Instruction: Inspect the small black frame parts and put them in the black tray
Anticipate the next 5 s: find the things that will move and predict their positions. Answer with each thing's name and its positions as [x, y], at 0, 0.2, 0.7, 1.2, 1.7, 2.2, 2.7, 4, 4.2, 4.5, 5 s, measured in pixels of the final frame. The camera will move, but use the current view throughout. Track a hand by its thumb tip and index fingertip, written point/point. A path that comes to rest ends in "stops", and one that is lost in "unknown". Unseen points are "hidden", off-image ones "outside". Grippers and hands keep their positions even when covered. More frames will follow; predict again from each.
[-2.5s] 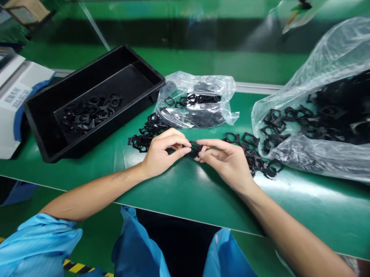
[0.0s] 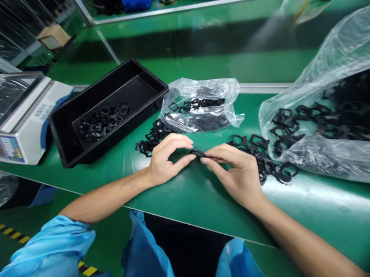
small black plastic frame part: [198, 155] [198, 153] [199, 156] [198, 155] [199, 156] [198, 156] [198, 155] [198, 166] [199, 160] stops
left hand: [195, 156]/[193, 149] [193, 153]/[192, 150] [195, 156]/[193, 156] [191, 152]/[194, 152] [196, 155]/[193, 154] [197, 155]/[193, 151] [198, 154]/[194, 152] [194, 172]/[193, 168] [198, 162]/[194, 159] [200, 161]/[193, 159] [201, 163]/[192, 159]
right hand: [202, 156]/[201, 158] [204, 156]/[201, 158] [201, 156]/[209, 162] [204, 150]/[207, 150] [204, 156]/[204, 158] [198, 158]/[203, 156] [199, 156]/[204, 161] [198, 163]/[204, 172] [201, 156]/[206, 168] [202, 157]/[204, 167] [199, 157]/[204, 170]

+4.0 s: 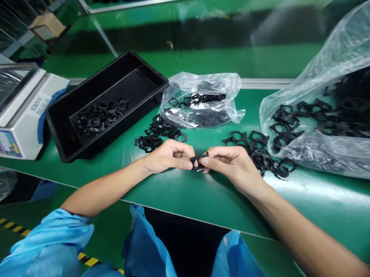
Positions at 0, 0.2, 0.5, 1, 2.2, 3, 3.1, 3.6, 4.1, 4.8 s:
small black plastic frame part: [199, 161] [200, 156] [199, 154] [198, 155] [202, 149] [199, 153] stops
left hand: [194, 167]/[194, 163] [199, 158]/[195, 155] [201, 156]/[193, 154] [202, 158]/[192, 154] [199, 152]/[194, 147] [201, 155]/[200, 148] [199, 152]/[196, 148] [199, 152]/[193, 148] [198, 153]/[194, 148] [200, 154]/[196, 151]
right hand: [199, 158]/[204, 167] [202, 152]/[206, 163] [203, 152]/[205, 162] [199, 153]/[205, 166] [203, 150]/[207, 150] [197, 154]/[201, 149] [196, 157]/[201, 146] [201, 153]/[200, 154] [200, 156]/[205, 164] [200, 154]/[205, 164]

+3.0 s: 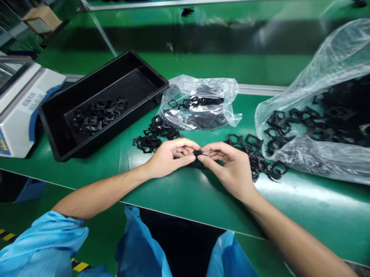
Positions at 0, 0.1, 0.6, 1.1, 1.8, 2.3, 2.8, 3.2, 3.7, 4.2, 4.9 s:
small black plastic frame part: [197, 155] [197, 156] [197, 152] [199, 154] [198, 154] [197, 160] [195, 163] [195, 171] [198, 166] [198, 162] [197, 155]
left hand: [199, 157]/[198, 150] [198, 154]/[194, 150] [197, 153]/[191, 149] [197, 154]/[193, 149] [198, 156]/[194, 153] [199, 164]/[194, 161] [193, 167]/[189, 159] [195, 179]/[189, 171] [194, 165]/[195, 161] [196, 160]/[193, 154] [197, 154]/[191, 152]
right hand: [196, 156]/[199, 151] [195, 158]/[199, 148] [199, 155]/[198, 156] [199, 157]/[203, 165] [199, 155]/[203, 165] [196, 157]/[203, 168] [198, 170]/[198, 166] [195, 171]/[197, 169] [205, 170]/[204, 165] [202, 163]/[203, 162] [199, 155]/[202, 158]

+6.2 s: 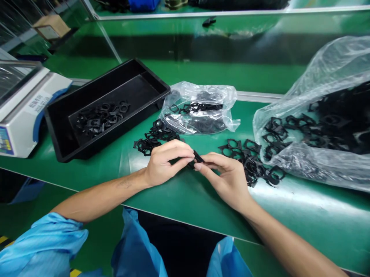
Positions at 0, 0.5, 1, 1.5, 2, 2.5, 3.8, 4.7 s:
small black plastic frame part: [197, 158] [197, 158] [196, 159] [197, 158] [200, 156] [198, 157] [185, 177] [134, 164]
left hand: [192, 157]/[194, 157] [192, 157]/[193, 158] [195, 156]/[195, 149] [199, 171]/[196, 162] [193, 157]/[194, 154] [196, 157]/[193, 151] [192, 184]/[177, 168] [126, 167]/[126, 153]
right hand: [194, 162]/[194, 164] [194, 162]/[194, 165] [196, 158]/[196, 162] [197, 158]/[195, 162] [201, 157]/[202, 153] [198, 157]/[201, 155] [186, 175]/[179, 168] [173, 185]/[180, 172]

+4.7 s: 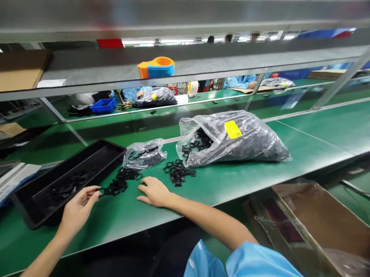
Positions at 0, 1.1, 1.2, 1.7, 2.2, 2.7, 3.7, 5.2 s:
small black plastic frame part: hidden hidden hidden hidden [154, 180] [156, 178] [147, 175] [145, 168]
left hand: [98, 190]/[96, 189] [123, 170]/[127, 168] [133, 173]/[137, 170] [134, 171]/[138, 167] [131, 167]/[134, 161] [151, 178]/[156, 174] [142, 172]/[144, 169] [140, 166]/[141, 167]
right hand: [136, 199]/[139, 190] [162, 168]/[160, 167] [164, 165]/[164, 166] [161, 161]/[159, 163] [149, 176]/[147, 180] [155, 180]/[148, 178] [147, 171]/[149, 176] [146, 167]/[150, 168]

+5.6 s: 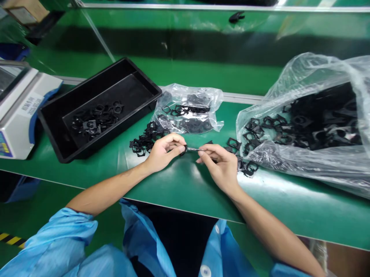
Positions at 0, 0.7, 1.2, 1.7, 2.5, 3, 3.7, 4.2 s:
left hand: [186, 146]/[184, 145] [185, 150]/[187, 150] [185, 153]/[188, 153] [184, 151]/[188, 151] [188, 156]/[190, 151] [186, 152]/[184, 151] [185, 152]/[186, 152] [184, 149]/[187, 148]
right hand: [198, 151]/[198, 150] [193, 155]/[195, 153] [191, 156]/[194, 156] [191, 157]/[195, 157] [190, 159]/[195, 157] [192, 158]/[195, 157] [195, 154]/[198, 157] [194, 155]/[196, 148]

